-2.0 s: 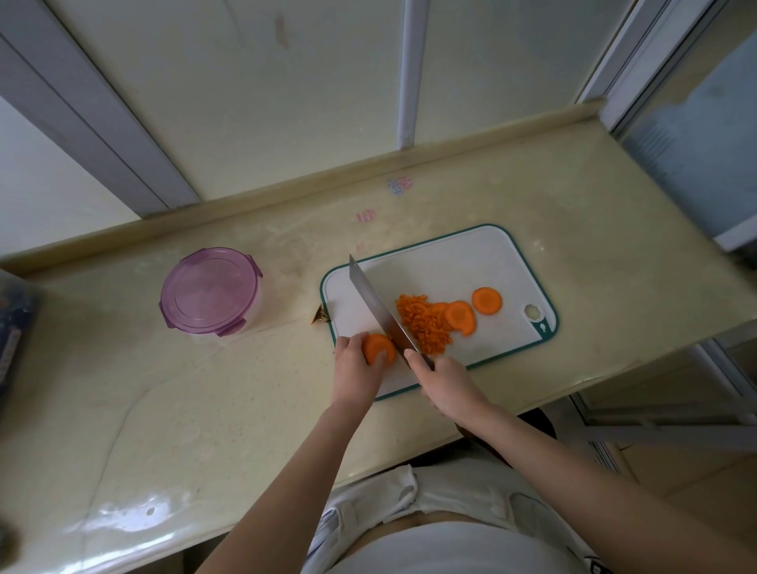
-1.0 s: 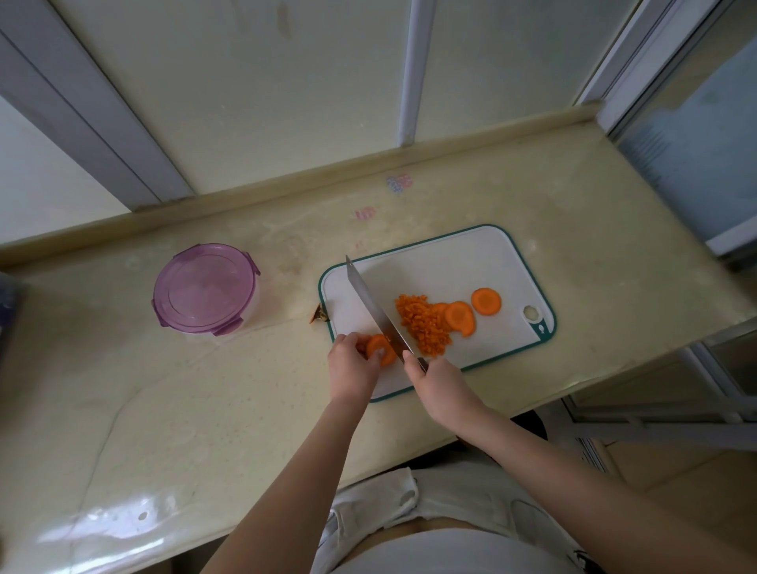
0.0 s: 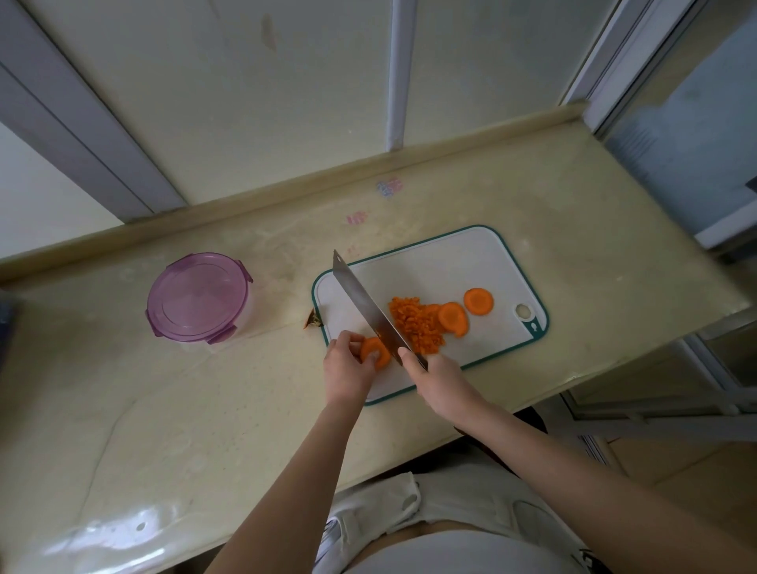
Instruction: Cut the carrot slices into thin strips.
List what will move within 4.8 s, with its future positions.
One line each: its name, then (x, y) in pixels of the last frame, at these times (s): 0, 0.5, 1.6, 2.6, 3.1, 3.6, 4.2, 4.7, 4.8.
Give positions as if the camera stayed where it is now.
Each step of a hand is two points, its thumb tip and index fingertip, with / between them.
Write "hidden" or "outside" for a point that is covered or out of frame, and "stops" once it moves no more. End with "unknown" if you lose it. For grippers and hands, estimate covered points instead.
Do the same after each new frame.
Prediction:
steel kitchen knife with brown handle: (375, 318) (381, 337) (377, 313) (377, 333) (374, 322) (377, 322) (380, 334) (372, 335) (369, 333)
right hand: (398, 348)/(419, 385) (403, 369)/(424, 405) (396, 340)/(415, 377) (399, 361)/(417, 391) (397, 347)/(418, 381) (397, 344)/(417, 380) (403, 360)/(429, 400) (397, 361)/(411, 394) (392, 361)/(406, 393)

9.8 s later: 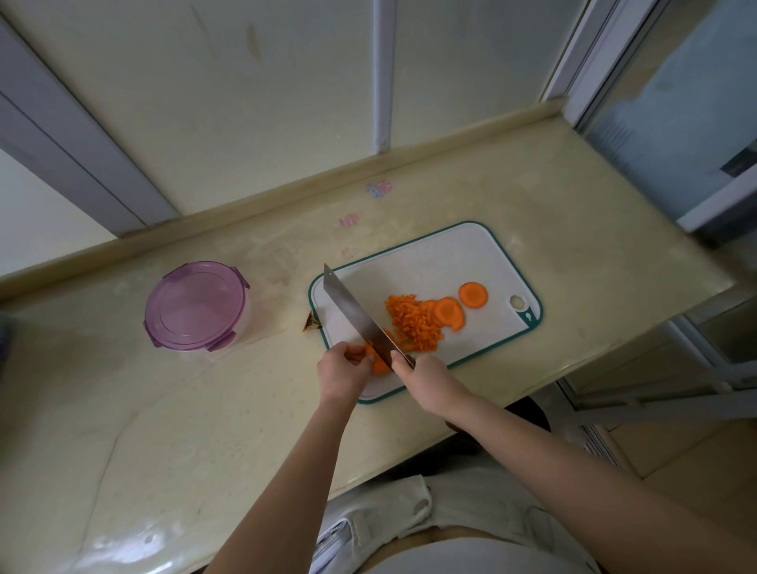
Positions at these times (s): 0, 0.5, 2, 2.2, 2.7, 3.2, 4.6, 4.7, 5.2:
steel kitchen knife with brown handle: (367, 325) (374, 314) (370, 327) (376, 323) (402, 303) (399, 311) (391, 317) (393, 317) (384, 323)
stack of orange carrot pieces: (375, 357) (374, 356) (375, 356) (377, 354) (393, 347) (377, 346) (383, 338) (382, 338) (373, 352)
left hand: (368, 354)/(362, 350) (369, 354)/(362, 351) (365, 351)/(358, 350) (371, 350)/(363, 347) (404, 356)/(394, 339) (377, 353)/(364, 365) (385, 330)/(378, 325) (375, 322)/(372, 322) (353, 335)/(348, 335)
right hand: (391, 353)/(410, 386) (396, 337)/(418, 369) (395, 357)/(416, 393) (401, 355)/(421, 392) (422, 339)/(439, 380) (418, 346)/(436, 385) (414, 352)/(433, 388) (415, 351)/(434, 387) (408, 358)/(430, 394)

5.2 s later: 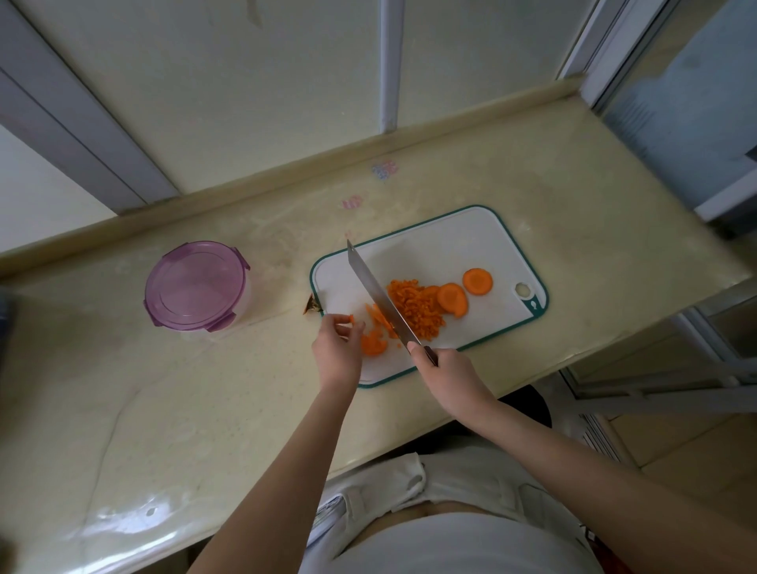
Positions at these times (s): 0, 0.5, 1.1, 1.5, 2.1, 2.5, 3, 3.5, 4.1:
steel kitchen knife with brown handle: (384, 308) (377, 319) (370, 323) (369, 319) (369, 317) (368, 317) (365, 308) (374, 314) (366, 315)
left hand: (354, 320)/(348, 319) (367, 341)/(360, 340) (360, 337)/(361, 333) (360, 337)/(361, 340) stops
right hand: (408, 344)/(429, 381) (400, 352)/(424, 386) (392, 357)/(415, 396) (389, 353)/(412, 391) (393, 349)/(416, 388) (390, 347)/(411, 383) (388, 334)/(406, 369) (396, 346)/(415, 380) (387, 341)/(404, 377)

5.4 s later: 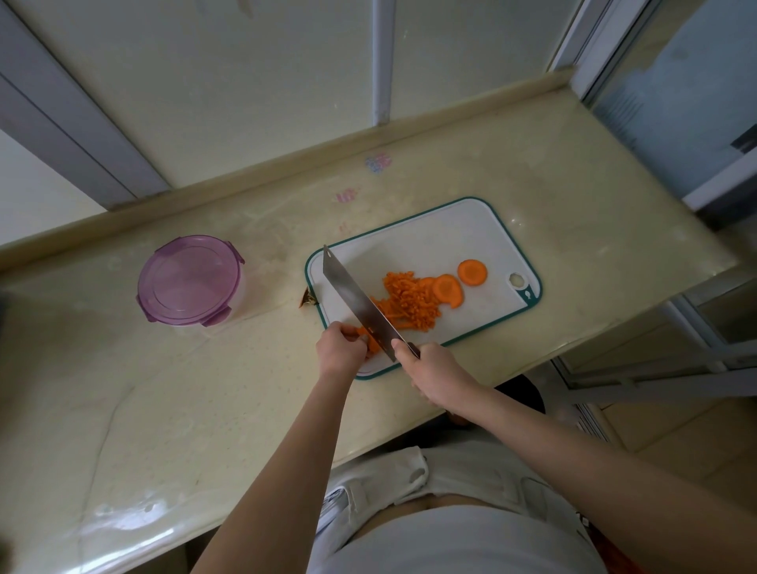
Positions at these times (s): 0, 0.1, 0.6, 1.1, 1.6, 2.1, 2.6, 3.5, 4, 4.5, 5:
steel kitchen knife with brown handle: (367, 312) (367, 313) (356, 305) (351, 300) (357, 314) (355, 299) (364, 311) (358, 308) (349, 305) (363, 317) (348, 306)
right hand: (390, 341)/(411, 373) (390, 341)/(410, 374) (379, 327)/(401, 360) (374, 320)/(398, 352) (383, 347)/(400, 370) (382, 321)/(405, 353) (389, 338)/(412, 368) (380, 331)/(402, 362) (375, 330)/(401, 359) (388, 343)/(412, 373) (375, 330)/(399, 361)

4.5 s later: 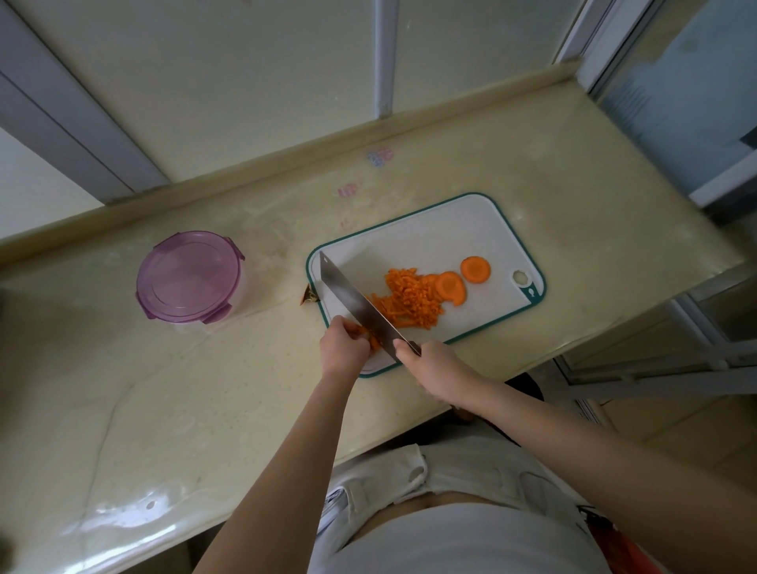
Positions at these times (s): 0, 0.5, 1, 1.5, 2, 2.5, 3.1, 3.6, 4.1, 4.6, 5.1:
steel kitchen knife with brown handle: (365, 315) (350, 304) (362, 301) (361, 311) (353, 304) (354, 313) (349, 296) (378, 274) (412, 263) (420, 263) (411, 268)
stack of orange carrot pieces: (368, 335) (368, 333) (369, 335) (367, 337) (369, 336) (369, 335) (370, 333) (376, 326) (393, 309) (397, 312) (387, 328)
left hand: (359, 336)/(357, 330) (358, 336)/(354, 330) (355, 334)/(356, 330) (355, 335)/(356, 331) (356, 333)/(356, 330) (357, 336)/(357, 331) (359, 334)/(358, 332) (361, 331)/(356, 322) (410, 312)/(377, 294) (402, 311)/(390, 291) (362, 298)/(350, 278)
right hand: (391, 341)/(415, 372) (378, 329)/(402, 360) (388, 327)/(412, 361) (387, 338)/(409, 371) (376, 325)/(399, 357) (382, 338)/(404, 370) (374, 321)/(400, 352) (400, 302)/(417, 334) (429, 293)/(441, 326) (436, 293)/(447, 325) (429, 296)/(439, 329)

